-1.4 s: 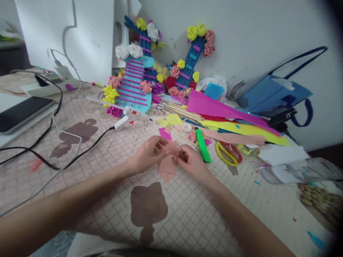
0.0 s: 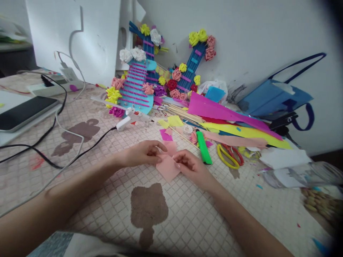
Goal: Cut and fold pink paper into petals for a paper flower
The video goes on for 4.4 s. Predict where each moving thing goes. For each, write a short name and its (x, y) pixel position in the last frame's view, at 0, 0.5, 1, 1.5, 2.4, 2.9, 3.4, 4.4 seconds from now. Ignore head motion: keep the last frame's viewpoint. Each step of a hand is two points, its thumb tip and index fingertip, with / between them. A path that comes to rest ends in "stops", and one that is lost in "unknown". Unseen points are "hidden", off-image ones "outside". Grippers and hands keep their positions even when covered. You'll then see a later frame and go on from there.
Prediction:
pink paper square: (168, 168) (168, 161) (172, 164) (172, 169) stops
left hand: (164, 162)/(168, 155) (165, 172)/(171, 159) (166, 170)/(166, 174) (165, 173)/(165, 176) (167, 173)/(168, 177) (167, 172)/(169, 174) (169, 171)/(169, 174) (169, 170)/(168, 173)
right hand: (177, 165)/(173, 161) (176, 168)/(176, 168) (181, 173)/(178, 171) (181, 175)/(178, 180) (181, 176)/(179, 178) (180, 176)/(178, 178) (178, 174)/(177, 176) (178, 173)/(178, 175)

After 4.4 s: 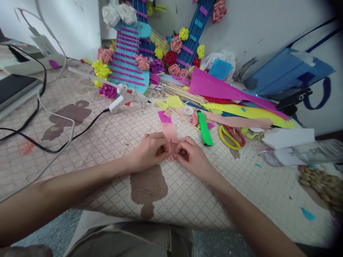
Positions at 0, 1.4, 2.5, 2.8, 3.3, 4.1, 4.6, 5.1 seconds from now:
left hand: (168, 152)/(167, 155) (168, 162)/(168, 155) (168, 152)/(169, 153) (163, 139)/(162, 139) (166, 143)/(166, 143) (167, 142)/(167, 139) (164, 151)/(165, 148) (162, 150)/(162, 150)
right hand: (177, 155)/(177, 156) (173, 160)/(172, 156) (186, 149)/(183, 147) (184, 141)/(182, 142) (176, 145)/(177, 146) (183, 149)/(174, 146) (180, 150)/(177, 151) (180, 153)/(178, 155)

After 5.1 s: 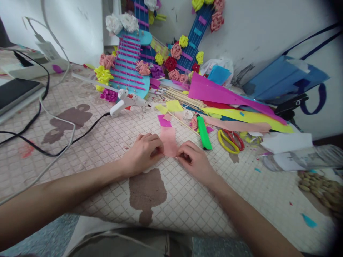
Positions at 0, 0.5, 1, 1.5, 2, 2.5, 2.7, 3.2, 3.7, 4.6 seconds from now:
left hand: (161, 154)/(161, 154) (161, 153)/(161, 153) (163, 152)/(160, 154) (161, 152)/(160, 153) (163, 152)/(160, 154) (162, 151)/(165, 152) (168, 152)/(165, 152) (171, 151)/(164, 152) (161, 147)/(162, 143) (169, 149)/(169, 142)
right hand: (179, 157)/(178, 159) (180, 156)/(179, 157) (179, 155)/(178, 156) (179, 155)/(178, 156) (179, 154)/(178, 156) (180, 153)/(177, 154) (176, 152)/(176, 153) (181, 154)/(177, 152) (181, 152)/(180, 151) (180, 149)/(177, 149)

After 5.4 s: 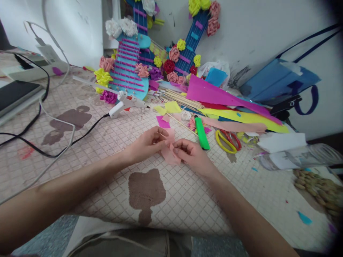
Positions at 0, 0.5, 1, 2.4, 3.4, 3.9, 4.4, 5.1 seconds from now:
left hand: (170, 143)/(169, 138) (161, 144)/(160, 139) (160, 144)/(159, 144) (157, 155)/(159, 156) (157, 158)/(156, 158) (158, 156)/(157, 157) (157, 155)/(155, 158) (160, 155)/(160, 156)
right hand: (173, 150)/(173, 150) (178, 152)/(178, 154) (174, 159)/(172, 158) (177, 158)/(173, 158) (175, 156)/(174, 157) (175, 156)/(175, 158) (175, 156)/(174, 158) (174, 155)/(172, 156)

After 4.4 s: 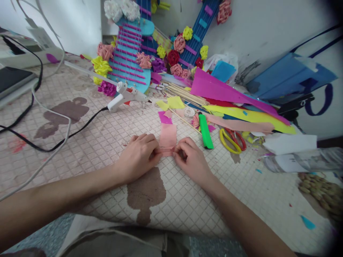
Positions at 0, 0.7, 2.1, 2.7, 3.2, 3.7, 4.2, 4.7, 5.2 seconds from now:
pink paper square: (167, 151) (167, 150) (167, 149) (167, 147) (166, 147) (168, 145) stops
left hand: (158, 153)/(155, 156) (160, 153)/(161, 154) (164, 156)/(160, 153) (159, 148)/(156, 151) (158, 147)/(157, 148) (168, 150)/(164, 143) (167, 149)/(167, 149) (164, 144)/(163, 146) (164, 144)/(164, 145)
right hand: (177, 154)/(176, 156) (175, 153)/(174, 154) (176, 155)/(170, 155) (175, 148)/(176, 151) (174, 148)/(176, 149) (175, 148)/(177, 150) (167, 154)/(169, 150) (182, 143)/(179, 144) (175, 147)/(176, 151)

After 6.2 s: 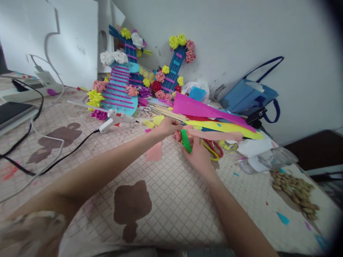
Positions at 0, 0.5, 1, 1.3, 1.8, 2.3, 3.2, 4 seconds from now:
green utility knife: (186, 141) (194, 135) (186, 139) (188, 137) (185, 141) stops
left hand: (181, 128)/(179, 132) (177, 132)/(177, 135) (177, 133)/(177, 137) (179, 133)/(177, 138) (175, 134)/(174, 133) (145, 145)/(146, 146) (147, 161)/(149, 160) (148, 162)/(149, 163)
right hand: (185, 147)/(190, 140) (192, 142)/(197, 139) (187, 146)/(190, 141) (188, 145)/(192, 141) (185, 147)/(188, 142) (163, 162)/(157, 157) (162, 162)/(159, 163) (161, 165)/(159, 167)

